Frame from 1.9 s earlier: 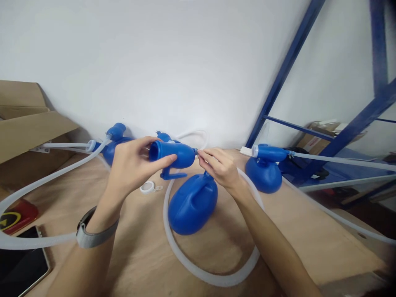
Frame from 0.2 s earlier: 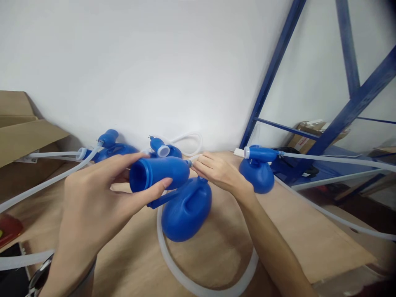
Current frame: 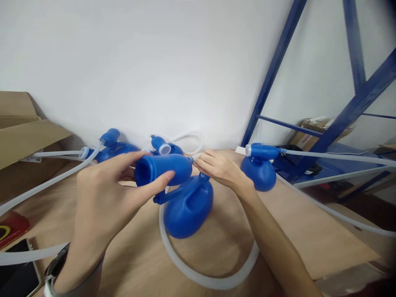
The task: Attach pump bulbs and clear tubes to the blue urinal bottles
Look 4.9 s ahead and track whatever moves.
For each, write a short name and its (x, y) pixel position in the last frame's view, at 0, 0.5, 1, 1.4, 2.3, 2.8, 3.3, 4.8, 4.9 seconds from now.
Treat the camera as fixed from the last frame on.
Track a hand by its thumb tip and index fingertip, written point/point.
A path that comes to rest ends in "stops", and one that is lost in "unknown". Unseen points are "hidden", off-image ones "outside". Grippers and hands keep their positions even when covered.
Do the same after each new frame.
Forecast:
blue funnel cup with handle: (164, 170) (168, 174) (162, 165) (165, 164) (188, 177) (202, 175) (192, 165) (189, 175) (188, 176)
clear tube with end cap: (210, 283) (210, 283) (206, 277) (208, 283) (216, 285) (213, 274) (207, 262) (207, 270) (206, 269)
small metal hose clamp: (194, 161) (192, 157) (191, 152) (194, 150) hidden hidden hidden hidden hidden
left hand: (169, 168)/(151, 158) (175, 173)/(163, 160) (167, 168)/(157, 149) (165, 169)/(156, 151) (180, 191)/(181, 166) (195, 171)/(191, 184) (171, 175)/(192, 164) (190, 172)/(189, 177) (196, 177)/(194, 177)
right hand: (197, 165)/(198, 169) (193, 166)/(196, 170) (190, 147)/(196, 168) (192, 147)/(200, 163) (225, 141)/(226, 147) (241, 135)/(241, 145) (225, 141)/(232, 145) (192, 170)/(196, 173) (191, 168)/(195, 172)

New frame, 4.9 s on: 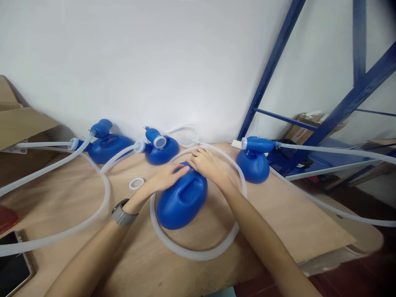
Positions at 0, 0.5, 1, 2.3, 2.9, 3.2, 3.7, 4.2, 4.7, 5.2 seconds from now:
blue urinal bottle: (182, 199) (182, 198) (177, 203) (180, 206) (180, 206) (181, 207) (183, 211) (211, 207) (206, 199) (205, 194)
clear tube with end cap: (198, 256) (197, 262) (186, 256) (195, 278) stops
left hand: (191, 169)/(189, 170) (183, 182)/(187, 172) (180, 186)/(185, 176) (184, 186)/(183, 175) (182, 186)/(182, 179) (188, 184)/(182, 179) (189, 187)/(183, 181) (198, 160)/(190, 175) (184, 171)/(171, 183) (164, 169)/(152, 178)
right hand: (186, 160)/(190, 165) (209, 128)/(210, 150) (221, 126)/(226, 144) (197, 145)/(200, 160) (196, 146)/(200, 160) (191, 154)/(201, 163) (188, 155)/(198, 163) (186, 171)/(184, 167) (179, 196)/(179, 180) (183, 175)/(176, 157)

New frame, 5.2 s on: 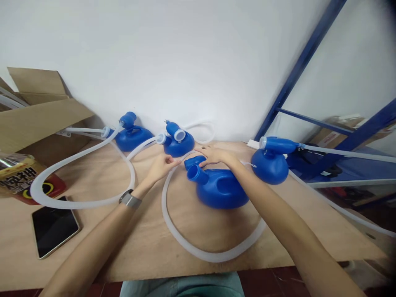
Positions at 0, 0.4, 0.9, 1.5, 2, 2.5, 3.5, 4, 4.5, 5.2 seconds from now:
blue funnel cup with handle: (194, 162) (189, 155) (189, 153) (196, 152) (205, 160) (206, 164) (206, 164) (206, 164) (204, 164) (193, 147)
blue urinal bottle: (223, 188) (223, 188) (223, 188) (223, 188) (223, 188) (223, 188) (222, 186) (221, 184) (213, 186) (213, 186)
white plastic ring: (156, 171) (156, 171) (156, 171) (158, 170) (160, 170) (159, 166) (197, 174) (196, 173) (184, 173) (184, 173)
white plastic ring: hidden (178, 157) (173, 154) (181, 154) (194, 162) (194, 163) (194, 163) (194, 163) (194, 163) hidden
translucent lid with strap: hidden hidden hidden hidden hidden hidden (161, 167) (161, 167) (162, 165) (174, 142)
left hand: (183, 160)/(172, 167) (181, 148)/(181, 155) (169, 138)/(185, 138) (178, 145)/(185, 132) (160, 176)/(162, 173) (159, 171)/(160, 164) (204, 177)/(204, 166) (205, 179)/(207, 156) (166, 170)/(163, 170) (182, 142)/(178, 126)
right hand: (198, 169)/(193, 151) (194, 164)/(190, 150) (190, 164)/(188, 142) (192, 160)/(194, 142) (202, 162)/(202, 153) (204, 159)/(203, 154) (218, 175)/(215, 174) (218, 175)/(214, 172) (204, 166)/(204, 153) (194, 155)/(187, 142)

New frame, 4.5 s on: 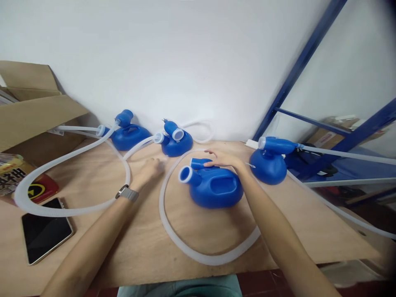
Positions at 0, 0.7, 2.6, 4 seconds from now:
blue funnel cup with handle: (202, 164) (192, 147) (184, 167) (191, 166)
translucent lid with strap: (160, 165) (172, 142) (155, 158) (179, 161)
left hand: (163, 170)/(161, 169) (181, 142)/(177, 125) (183, 162)/(170, 115) (185, 156)/(188, 156)
right hand: (203, 166)/(202, 153) (193, 156)/(185, 142) unknown

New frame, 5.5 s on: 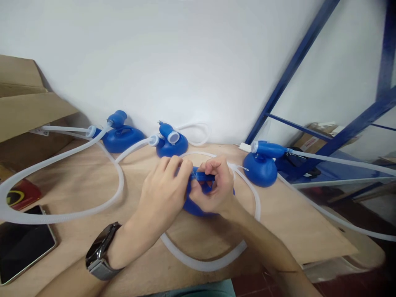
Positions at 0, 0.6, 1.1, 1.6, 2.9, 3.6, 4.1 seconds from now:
blue funnel cup with handle: (196, 177) (177, 158) (190, 167) stops
blue urinal bottle: (203, 200) (203, 200) (203, 200) (203, 200) (210, 194) stops
clear tube with end cap: (207, 266) (207, 266) (207, 261) (204, 270) (116, 213) (121, 196) (116, 197)
left hand: (184, 170)/(189, 175) (177, 159)/(169, 140) (179, 164)/(182, 165) (184, 165)/(182, 131) (181, 185)/(178, 165) (190, 182)/(184, 165) (189, 167)/(186, 173)
right hand: (193, 181)/(206, 175) (215, 160)/(217, 150) (236, 144)/(235, 143) (199, 166)/(186, 166) (198, 193)/(197, 179) (199, 182)/(196, 176) (194, 177)/(198, 179)

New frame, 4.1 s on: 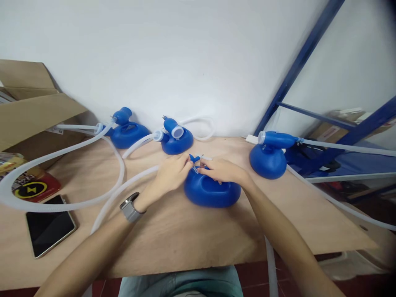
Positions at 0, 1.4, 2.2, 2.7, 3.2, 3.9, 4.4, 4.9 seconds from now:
blue funnel cup with handle: (192, 160) (192, 160) (192, 160) (188, 161) (184, 163) (185, 170) (187, 176) (183, 164)
blue urinal bottle: (212, 186) (209, 182) (211, 182) (228, 182) stops
clear tube with end cap: (121, 188) (129, 178) (133, 178) (276, 251) (274, 252) (282, 256) (275, 251) (273, 249)
translucent lid with strap: hidden hidden hidden hidden (174, 168) (177, 175) (178, 182) hidden
left hand: (191, 160)/(188, 166) (194, 163)/(188, 169) (192, 165)/(184, 168) (193, 157)/(190, 156) (182, 151)/(177, 151) unknown
right hand: (196, 170)/(201, 172) (191, 170)/(196, 174) (193, 168)/(194, 172) (201, 154)/(204, 160) (218, 151)/(216, 150) (211, 143)/(207, 136) (207, 147)/(204, 143) (206, 147)/(204, 144)

